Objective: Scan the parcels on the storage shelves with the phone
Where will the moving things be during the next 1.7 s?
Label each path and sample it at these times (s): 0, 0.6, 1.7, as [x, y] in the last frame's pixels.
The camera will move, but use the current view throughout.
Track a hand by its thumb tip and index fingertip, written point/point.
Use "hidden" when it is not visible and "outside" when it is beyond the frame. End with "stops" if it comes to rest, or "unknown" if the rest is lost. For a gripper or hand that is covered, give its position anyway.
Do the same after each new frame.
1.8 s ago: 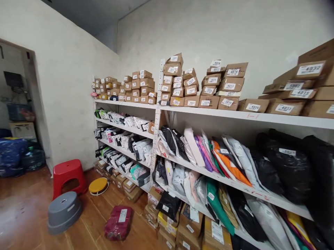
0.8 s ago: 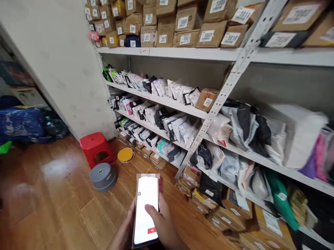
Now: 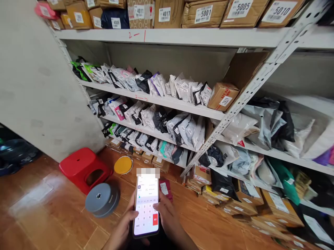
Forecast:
smartphone: [147, 205] [128, 191] [128, 185]
left hand: [139, 208]/[137, 189] [116, 197]/[127, 176] [111, 199]/[124, 174]
right hand: [154, 204]/[146, 196] [131, 200]/[129, 184] [138, 169]/[129, 178]

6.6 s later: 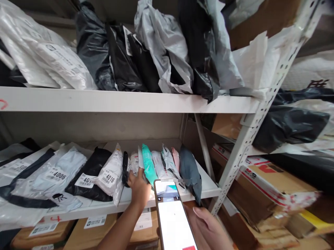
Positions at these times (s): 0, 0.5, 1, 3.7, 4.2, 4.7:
smartphone: [174, 220] [169, 216] [165, 215] hidden [139, 189] [162, 206]
left hand: [147, 178]/[143, 170] [139, 169]/[144, 164] unknown
right hand: [192, 208]/[166, 202] [188, 210]/[164, 201] [184, 210]/[165, 201] unknown

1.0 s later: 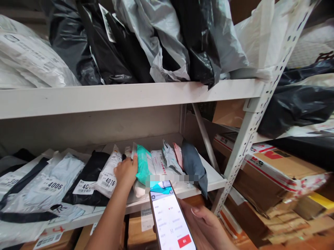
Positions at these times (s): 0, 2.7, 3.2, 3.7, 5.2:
smartphone: [170, 219] hidden [140, 193] [167, 208] [168, 241]

